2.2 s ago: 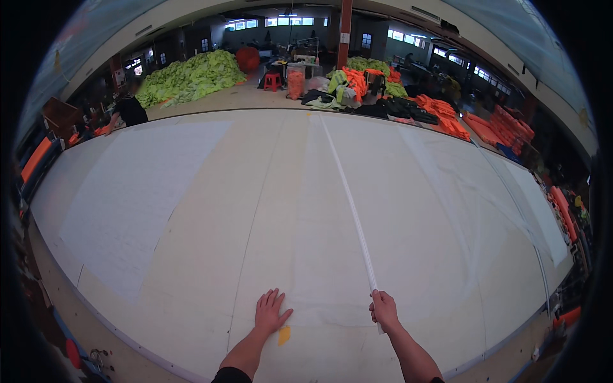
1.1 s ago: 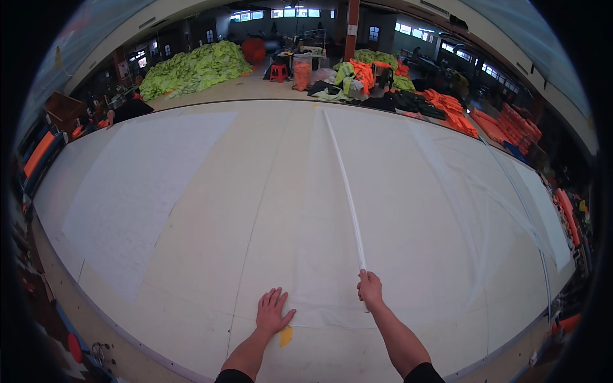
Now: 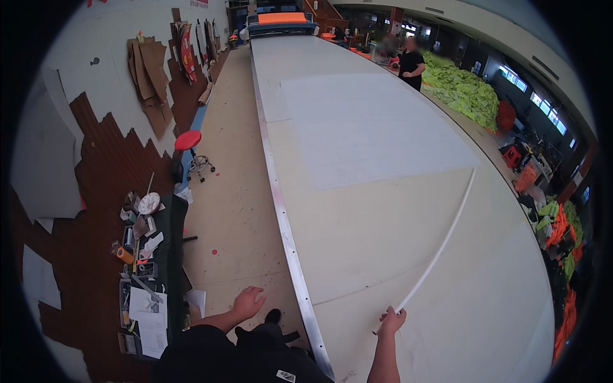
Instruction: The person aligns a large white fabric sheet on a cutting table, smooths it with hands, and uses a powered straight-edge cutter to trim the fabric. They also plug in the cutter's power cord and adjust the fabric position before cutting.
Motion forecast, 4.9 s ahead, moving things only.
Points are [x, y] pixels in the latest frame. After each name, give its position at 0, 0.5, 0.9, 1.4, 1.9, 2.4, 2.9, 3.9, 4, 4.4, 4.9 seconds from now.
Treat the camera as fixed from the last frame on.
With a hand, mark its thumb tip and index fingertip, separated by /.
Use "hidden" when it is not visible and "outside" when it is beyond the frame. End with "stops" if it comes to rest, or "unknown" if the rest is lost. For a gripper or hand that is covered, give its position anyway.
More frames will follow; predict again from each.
long white rod: [440, 254] [419, 229] [414, 233] stops
round dark metal weight: hidden [324, 285] [324, 285] [324, 285] [324, 285] [327, 290] [315, 301] outside outside outside [390, 354]
left hand: [264, 298]/[261, 291] [205, 299]/[206, 302] [184, 297]/[186, 304] [172, 276]/[172, 281] [188, 274]/[187, 279] [226, 318]/[227, 323] [221, 321]/[224, 325] [351, 319]/[356, 315] [375, 314]/[381, 309] [395, 316]/[405, 310] [391, 317]/[404, 311]
right hand: [390, 308]/[397, 307] [364, 291]/[379, 283] [304, 264]/[316, 255] [259, 236]/[269, 230] [249, 306]/[260, 310] [322, 295]/[336, 288] [308, 303]/[322, 298] outside outside outside [385, 353]/[403, 349]

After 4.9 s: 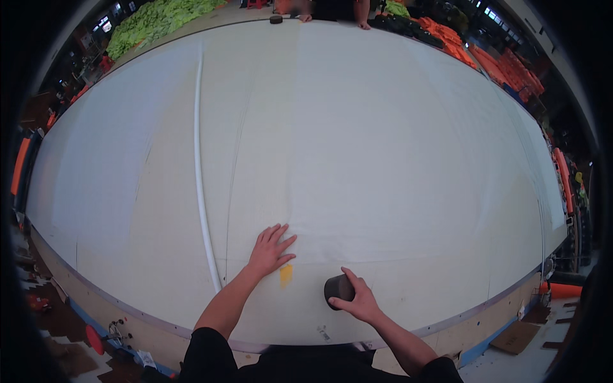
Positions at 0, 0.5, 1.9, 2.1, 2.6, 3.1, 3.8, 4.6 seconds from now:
round dark metal weight: [339, 291] [336, 304] stops
large sheer white fabric sheet: [397, 139] [397, 139] [389, 152] [391, 146] [397, 143] [397, 143] [378, 151] [396, 142]
left hand: [293, 257]/[295, 238] [293, 258]/[294, 238] [282, 259]/[277, 243] [282, 259]/[278, 242] [284, 260]/[279, 242] [284, 261]/[279, 243] [282, 260]/[279, 242] [303, 279]/[301, 261]
right hand: [332, 302]/[345, 269] [329, 319]/[333, 291] [442, 254]/[455, 243] [443, 252]/[456, 242] [443, 252]/[456, 242] [444, 255]/[457, 245] [449, 256]/[459, 247] [336, 322]/[331, 290]

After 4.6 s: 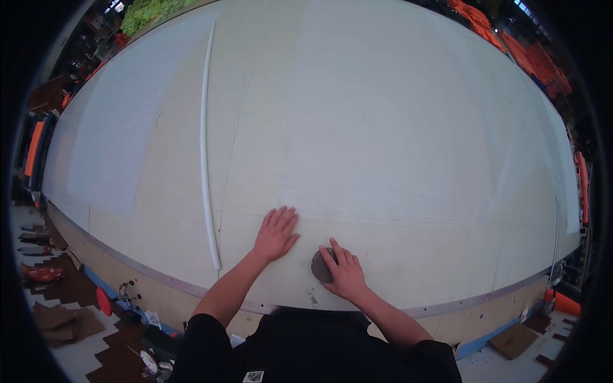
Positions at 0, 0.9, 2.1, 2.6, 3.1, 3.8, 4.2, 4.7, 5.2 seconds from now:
round dark metal weight: [327, 265] [324, 244] [300, 195] stops
large sheer white fabric sheet: [395, 113] [395, 113] [395, 113] [395, 113] [395, 113] [395, 113] [395, 113] [395, 113] [522, 119]
left hand: [297, 236]/[296, 216] [312, 247]/[306, 224] [311, 247]/[307, 226] [309, 247]/[305, 227] [347, 245]/[350, 222] [472, 219]/[474, 199] [513, 244]/[517, 229] [529, 260]/[532, 245] [536, 253]/[538, 244]
right hand: [327, 285]/[323, 249] [317, 261]/[331, 223] [301, 212]/[300, 177] [296, 214]/[299, 175] [384, 293]/[396, 282] [460, 336]/[465, 333] [435, 368]/[431, 370] [535, 292]/[536, 290] [558, 220]/[556, 222]

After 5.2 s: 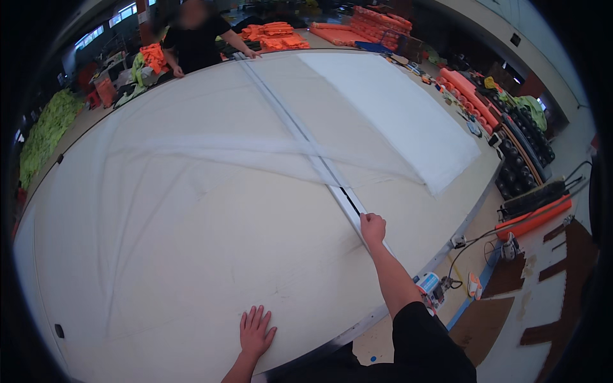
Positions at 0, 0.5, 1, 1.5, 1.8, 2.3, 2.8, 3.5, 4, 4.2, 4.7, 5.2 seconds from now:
large sheer white fabric sheet: [163, 158] [172, 162] [192, 205] [171, 218] [209, 189] stops
left hand: [275, 328]/[268, 312] [233, 258]/[235, 259] [252, 249]/[245, 251] [233, 297]/[215, 294] [239, 294]/[220, 290] [238, 284]/[221, 276] [249, 279]/[231, 268] [285, 271]/[269, 258] [298, 275]/[282, 260] [269, 294]/[249, 284] [255, 320]/[233, 318] [256, 322]/[235, 320]
right hand: [363, 215]/[366, 219] [375, 172]/[373, 173] [458, 178]/[458, 181] [359, 217]/[362, 203] [372, 200]/[375, 191] [375, 187]/[380, 177] [379, 182]/[385, 173] [353, 158]/[356, 151] [373, 176]/[374, 167] [324, 203]/[318, 191] [255, 213]/[252, 201] [297, 234]/[293, 221]

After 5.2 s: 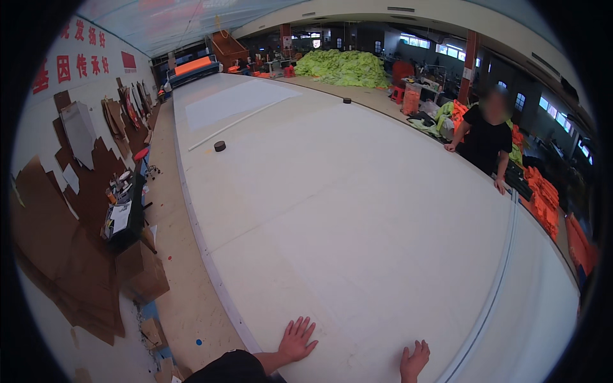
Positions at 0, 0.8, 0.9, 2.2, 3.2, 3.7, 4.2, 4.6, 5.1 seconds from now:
left hand: [317, 342]/[314, 324] [308, 336]/[316, 322] [305, 336]/[314, 323] unknown
right hand: [407, 351]/[419, 342] outside outside outside unknown

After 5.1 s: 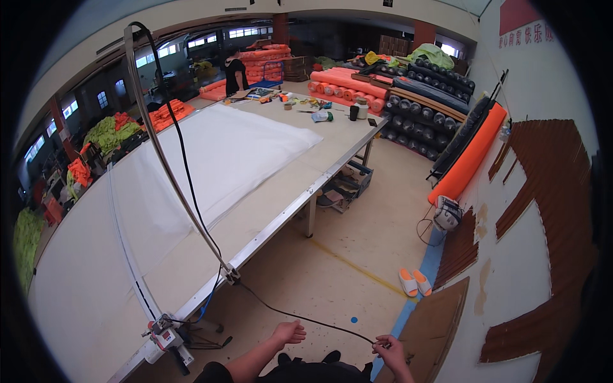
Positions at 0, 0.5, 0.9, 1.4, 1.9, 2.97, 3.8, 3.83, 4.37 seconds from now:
black power cord with plug: [306, 320] [297, 334] [295, 330] [305, 300] hidden hidden hidden hidden hidden
left hand: [298, 322]/[304, 326] [335, 346]/[336, 341] [342, 344]/[343, 337] [345, 302]/[340, 296] [325, 281]/[321, 284] [267, 203]/[264, 205] [366, 167]/[358, 167] [373, 168]/[366, 168] [420, 172]/[417, 171]
right hand: [372, 347]/[374, 342] [338, 340]/[337, 332] [342, 340]/[344, 328] [390, 325]/[387, 324] [405, 287]/[406, 290] [435, 222]/[437, 225] [524, 120]/[526, 123] [525, 119]/[527, 121] [528, 110]/[529, 112]

